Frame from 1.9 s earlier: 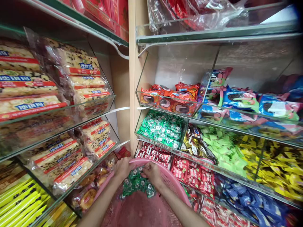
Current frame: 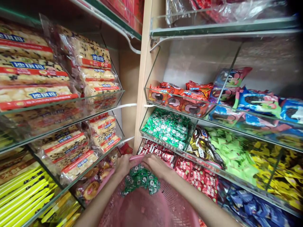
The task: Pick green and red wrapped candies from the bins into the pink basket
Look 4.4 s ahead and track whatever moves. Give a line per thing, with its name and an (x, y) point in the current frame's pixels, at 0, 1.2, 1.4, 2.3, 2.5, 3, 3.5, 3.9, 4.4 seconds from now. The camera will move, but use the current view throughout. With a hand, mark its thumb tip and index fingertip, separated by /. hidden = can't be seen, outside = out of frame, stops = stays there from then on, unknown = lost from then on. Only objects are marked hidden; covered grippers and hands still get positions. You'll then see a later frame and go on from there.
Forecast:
pink plastic basket: (144, 199) (145, 182) (145, 182) (144, 199) (143, 199) (143, 197) (142, 197) (144, 199) (142, 200)
right hand: (141, 162)/(143, 165) (150, 125)/(151, 121) (150, 124)/(150, 121) (143, 162)/(141, 157) (140, 171)/(141, 167) (134, 173)/(136, 169) (137, 165)/(142, 165) (145, 163)/(149, 163) (143, 162)/(147, 162)

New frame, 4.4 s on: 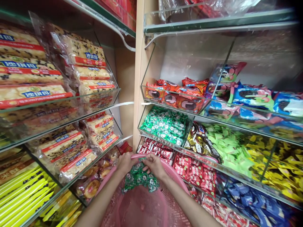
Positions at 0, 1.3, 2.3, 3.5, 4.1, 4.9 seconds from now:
pink plastic basket: (142, 197) (143, 196) (144, 182) (148, 198) (145, 201) (145, 198)
right hand: (142, 160)/(146, 160) (153, 181)/(152, 177) unknown

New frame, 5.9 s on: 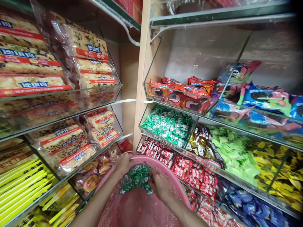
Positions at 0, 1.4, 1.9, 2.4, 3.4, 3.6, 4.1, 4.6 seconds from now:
left hand: (134, 160)/(132, 162) (133, 160)/(131, 162) (132, 159)/(131, 161) (132, 159)/(131, 160) (130, 158)/(130, 159) (129, 158)/(128, 158) stops
right hand: (152, 181)/(151, 176) (153, 178)/(149, 179) (153, 179)/(149, 177) (150, 179)/(147, 175) (141, 177)/(143, 173) (149, 148)/(150, 148) (162, 133)/(161, 134) (139, 163)/(140, 164)

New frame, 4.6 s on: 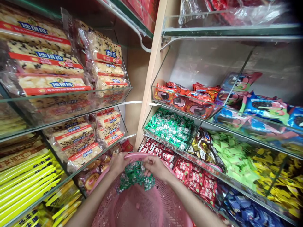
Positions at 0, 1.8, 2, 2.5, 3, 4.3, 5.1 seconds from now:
pink plastic basket: (140, 195) (139, 194) (139, 194) (139, 191) (138, 179) (141, 186) (137, 186)

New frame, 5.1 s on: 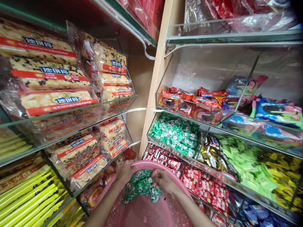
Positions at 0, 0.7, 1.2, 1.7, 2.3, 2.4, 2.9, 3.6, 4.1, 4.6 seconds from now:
pink plastic basket: (145, 200) (146, 200) (147, 200) (149, 200) (153, 203) (152, 205) (153, 208) (148, 206) (151, 199) (152, 202)

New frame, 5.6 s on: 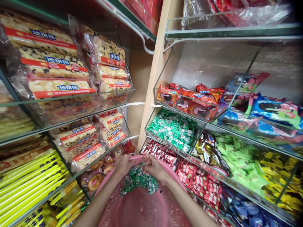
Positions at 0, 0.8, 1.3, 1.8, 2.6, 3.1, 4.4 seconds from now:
right hand: (141, 168)/(143, 161) (135, 177)/(138, 176) (141, 178)/(139, 177) (142, 179)/(140, 179) (146, 155)/(144, 152) (168, 137)/(168, 136) (142, 171)/(142, 176)

